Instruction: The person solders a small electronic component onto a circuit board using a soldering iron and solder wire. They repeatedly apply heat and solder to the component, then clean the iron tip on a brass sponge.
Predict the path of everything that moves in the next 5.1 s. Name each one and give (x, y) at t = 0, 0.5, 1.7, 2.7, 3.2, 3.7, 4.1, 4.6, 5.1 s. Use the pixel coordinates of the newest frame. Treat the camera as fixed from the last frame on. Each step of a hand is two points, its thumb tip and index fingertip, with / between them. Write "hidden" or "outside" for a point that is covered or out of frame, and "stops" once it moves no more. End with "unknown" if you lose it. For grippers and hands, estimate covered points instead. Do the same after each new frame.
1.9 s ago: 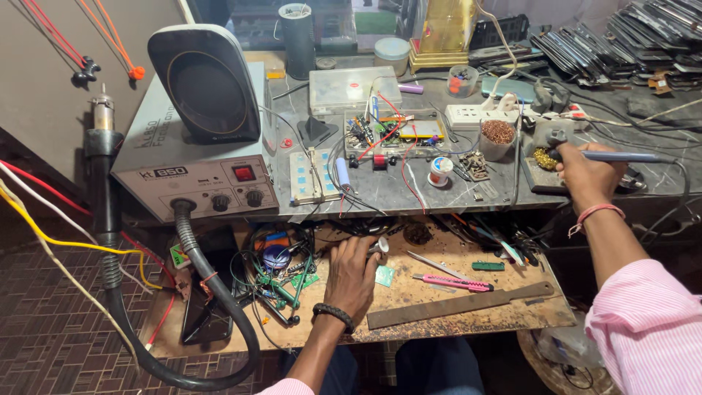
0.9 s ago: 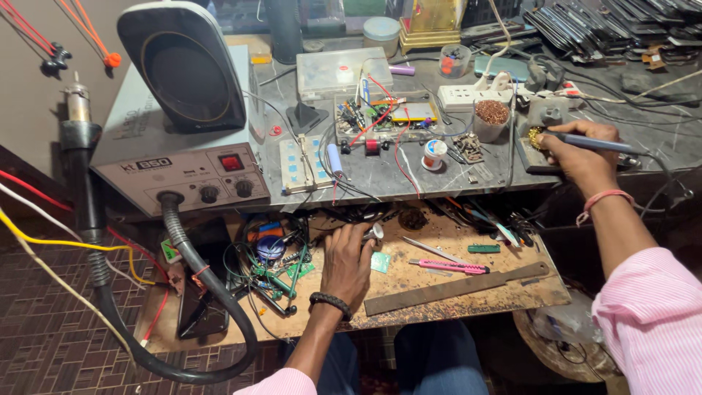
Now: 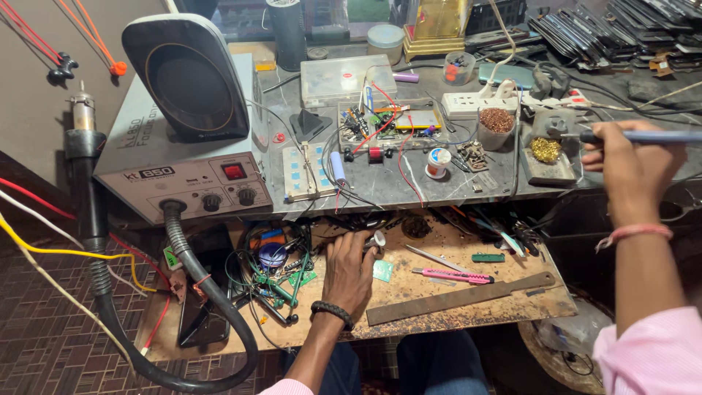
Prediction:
blue soldering iron: (653, 136) (464, 296) (465, 306) (491, 278) (477, 280) (482, 289) (497, 280) (487, 276) (489, 275)
small white solder wire spool: (376, 239) (375, 242) (357, 239) (367, 258) (366, 265) (370, 271) stops
long flat metal file: (462, 297) (462, 297) (468, 291) (466, 263) (470, 262) (465, 262) (466, 261) (469, 260) (472, 260)
small green circuit board: (383, 270) (383, 270) (383, 270) (379, 247) (368, 241) stops
pink utility knife: (455, 275) (455, 275) (455, 275) (432, 252) (452, 248) stops
dark green rectangular strip: (488, 258) (488, 258) (488, 258) (487, 247) (484, 241) (484, 241) (484, 241) hidden hidden
left hand: (372, 249)/(367, 236) (375, 253)/(369, 238) (369, 252)/(361, 244) (384, 257)/(367, 249) (380, 266)/(372, 242) (396, 274)/(381, 262) stops
right hand: (597, 124)/(595, 129) (427, 276)/(425, 265) (433, 285)/(437, 276) (453, 256)/(454, 250) (438, 264)/(441, 262) (443, 265)/(450, 264) (448, 263)/(454, 273) (443, 258)/(443, 267) (448, 255)/(447, 261)

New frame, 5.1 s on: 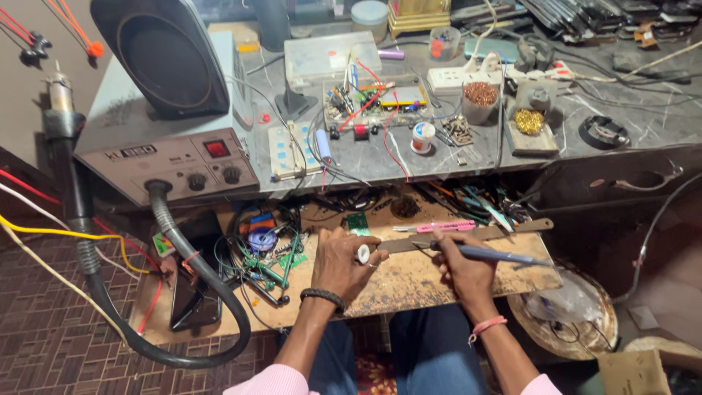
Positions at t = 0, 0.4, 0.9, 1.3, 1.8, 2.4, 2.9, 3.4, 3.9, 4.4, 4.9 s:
blue soldering iron: (480, 253) (472, 259) (495, 256) (498, 253) (488, 259) (497, 260) (489, 264) (469, 263) (477, 258) (498, 260) (471, 257)
right hand: (439, 235)/(438, 241) (429, 244)/(434, 251) (445, 232)/(444, 242) (450, 231)/(446, 242) (444, 235)/(442, 244) (455, 232)/(451, 245) (447, 237)/(448, 243) (430, 246)/(435, 244) (439, 241)/(441, 241) (452, 234)/(455, 233) (437, 240)/(441, 227)

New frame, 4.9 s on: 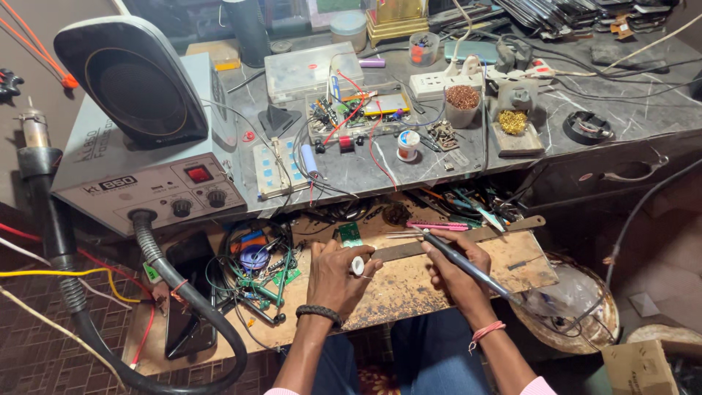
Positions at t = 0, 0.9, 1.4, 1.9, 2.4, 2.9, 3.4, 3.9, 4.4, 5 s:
blue soldering iron: (461, 261) (469, 268) (449, 272) (467, 264) (476, 263) (472, 266) (471, 267) (473, 265) (461, 267) (457, 265)
small white solder wire spool: (358, 266) (357, 266) (356, 267) (356, 267) (356, 265) (351, 266) (334, 252) (337, 248) (356, 271) (360, 262)
small green circuit board: (350, 235) (350, 235) (350, 235) (350, 235) (350, 235) (350, 235) (350, 235) (350, 245) (377, 261) (375, 256)
left hand: (382, 264)/(371, 251) (382, 263)/(368, 251) (383, 263)/(370, 252) (381, 263)/(370, 251) (379, 263)/(368, 253) (376, 265)/(365, 253) (362, 247)/(337, 248) (353, 256)/(333, 251) (374, 274)/(366, 258) (368, 269)/(364, 248)
right hand: (426, 246)/(430, 232) (431, 253)/(430, 245) (418, 258)/(417, 251) (425, 253)/(428, 256) (433, 248)/(436, 251) (430, 248)/(431, 251) (433, 241)/(436, 239) (435, 241)/(437, 241) (420, 249)/(417, 239) (413, 248)/(412, 242)

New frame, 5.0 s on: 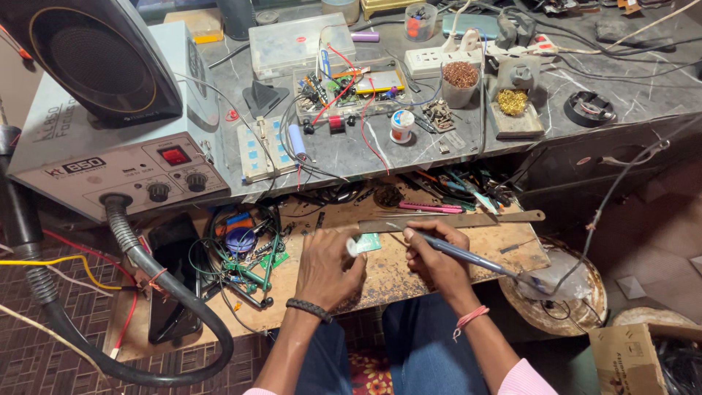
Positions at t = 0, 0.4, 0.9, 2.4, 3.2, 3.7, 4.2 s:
blue soldering iron: (452, 251) (434, 254) (441, 253) (433, 251) (446, 254) stops
small white solder wire spool: (352, 248) (345, 260) (341, 244) (350, 231) stops
left hand: (360, 256)/(357, 233) (354, 267)/(357, 248) (341, 255)/(340, 241) (359, 235)/(350, 224) (355, 246)/(353, 226) stops
right hand: (407, 234)/(406, 227) (395, 234)/(391, 219) (402, 231)/(396, 220) (395, 245)/(391, 230) (392, 246)/(399, 240) (392, 249)/(400, 242) (392, 251)/(402, 248)

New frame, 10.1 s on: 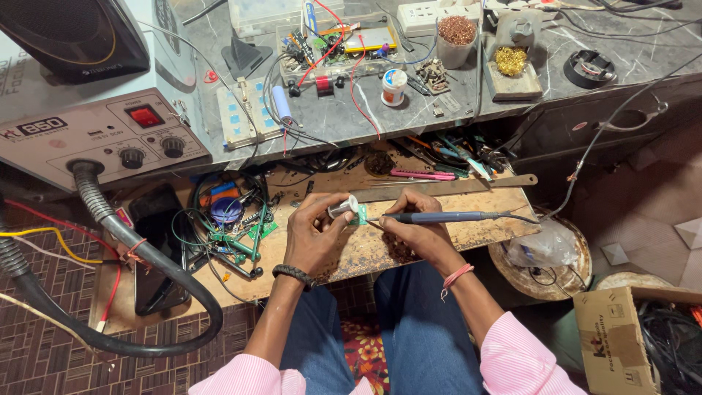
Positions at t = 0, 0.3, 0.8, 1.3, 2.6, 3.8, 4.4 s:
right hand: (382, 220)/(392, 219) (381, 220)/(392, 218) (387, 212)/(398, 213) (384, 209)/(395, 211) (382, 210)/(393, 213) (386, 207)/(397, 204) (385, 209)/(396, 211)

